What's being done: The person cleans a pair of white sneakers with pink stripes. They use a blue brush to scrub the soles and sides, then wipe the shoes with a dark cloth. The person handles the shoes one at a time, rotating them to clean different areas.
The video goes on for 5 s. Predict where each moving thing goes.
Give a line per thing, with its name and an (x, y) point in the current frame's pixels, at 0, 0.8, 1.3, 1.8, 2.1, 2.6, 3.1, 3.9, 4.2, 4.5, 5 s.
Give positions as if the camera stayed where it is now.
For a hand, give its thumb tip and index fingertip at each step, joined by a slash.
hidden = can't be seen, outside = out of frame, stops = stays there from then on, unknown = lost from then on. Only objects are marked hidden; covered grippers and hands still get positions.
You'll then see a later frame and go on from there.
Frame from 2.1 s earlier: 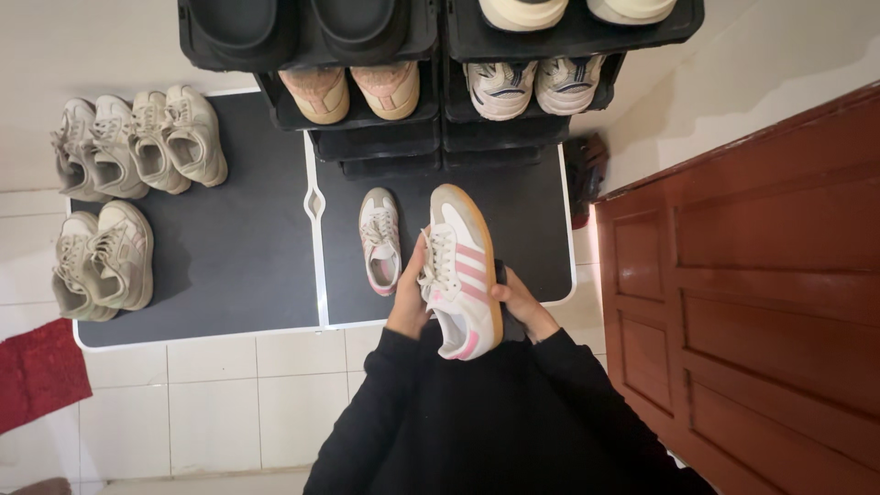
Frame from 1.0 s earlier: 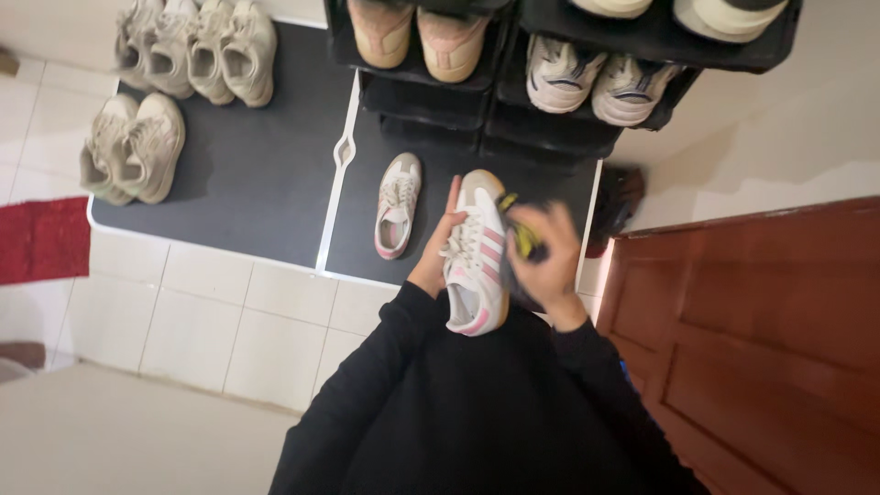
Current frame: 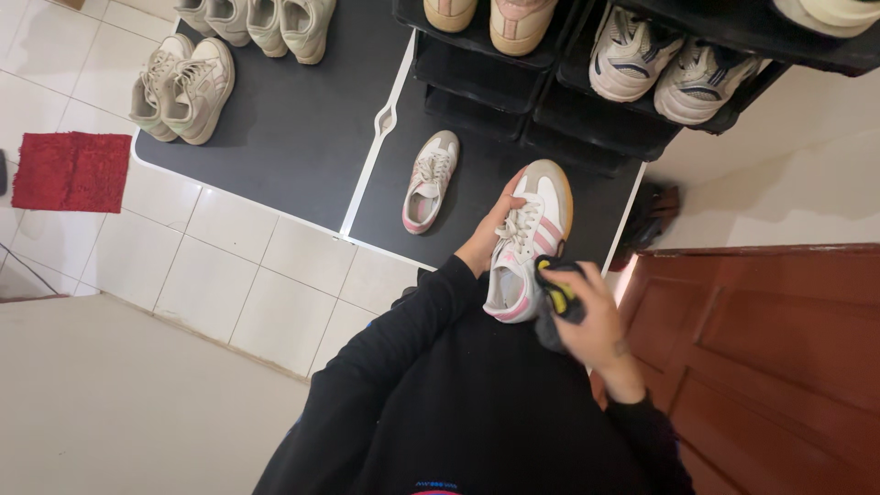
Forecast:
white sneaker with pink stripes: (529, 242) (527, 235) (508, 236) (486, 250) (487, 232) (489, 243) (487, 225) (486, 222) (479, 229) (474, 218) (470, 241)
dark gray and yellow cloth: (557, 298) (595, 258) (550, 243) (521, 197) (504, 265) (524, 203) (550, 209) (544, 255) (507, 194) (498, 289) (501, 163)
left hand: (522, 202)/(531, 169) (523, 197)/(541, 158) (528, 160)/(554, 160) (508, 171)/(527, 168) (496, 161)/(516, 163) (509, 167)/(522, 168) (496, 148)/(512, 151) (495, 143)/(513, 148) (488, 149)/(505, 151) (472, 144)/(491, 148) (477, 161)/(494, 152)
right hand: (551, 308)/(547, 273) (593, 241)/(607, 219) (546, 225)/(561, 210) (516, 197)/(522, 156) (501, 271)/(497, 238) (506, 219)/(520, 177) (541, 214)/(551, 182) (544, 246)/(540, 218) (496, 210)/(496, 173) (487, 306)/(481, 276) (489, 170)/(496, 128)

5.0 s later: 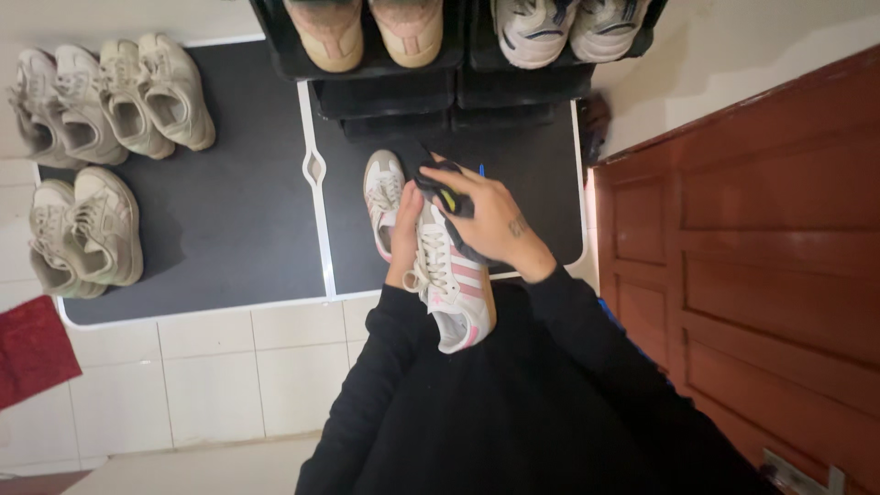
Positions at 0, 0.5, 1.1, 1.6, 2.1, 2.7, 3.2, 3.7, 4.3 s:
white sneaker with pink stripes: (451, 269) (435, 261) (454, 268) (456, 273) (441, 280) (456, 273) (448, 262) stops
dark gray and yellow cloth: (447, 195) (472, 276) (510, 271) (520, 228) (445, 267) (437, 240) (483, 334) (466, 293) (462, 306)
left hand: (416, 192)/(427, 173) (390, 195)/(405, 187) (422, 205)/(430, 184) (432, 195)/(439, 198) (410, 203)/(422, 204) (419, 189)/(435, 189) (413, 188)/(429, 191) (415, 189)/(429, 193) (423, 190)/(436, 194)
right hand: (439, 206)/(424, 164) (475, 299)/(454, 253) (504, 242)/(480, 242) (523, 216)/(519, 201) (453, 291)/(429, 245) (464, 253)/(423, 235) (512, 341)/(468, 336) (476, 305)/(459, 294) (468, 322)/(449, 315)

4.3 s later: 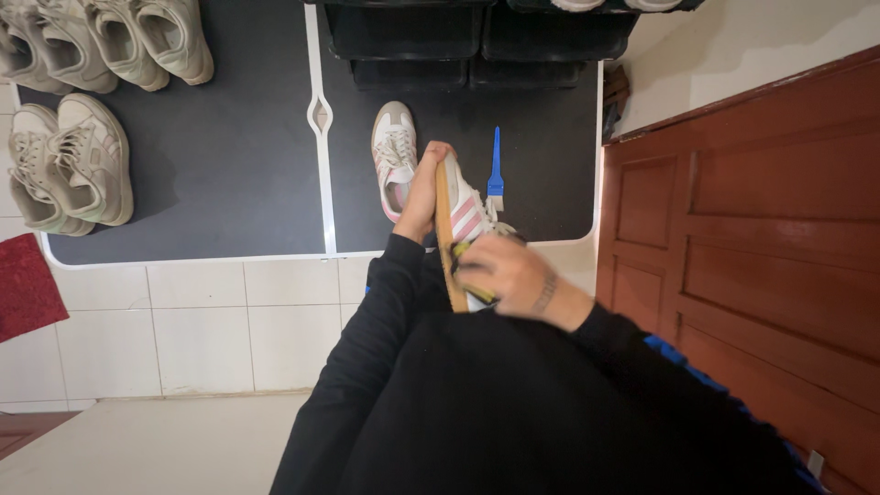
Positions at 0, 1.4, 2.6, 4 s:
white sneaker with pink stripes: (463, 228) (472, 238) (470, 233) (487, 241)
dark gray and yellow cloth: (476, 272) (494, 175) (492, 239) (497, 155)
left hand: (442, 150)/(455, 156) (443, 152)/(458, 150) (440, 150)/(457, 150) (459, 142)/(494, 150)
right hand: (480, 289)/(463, 280) (489, 205)/(477, 170) (487, 287)/(457, 267) (496, 175)/(483, 160)

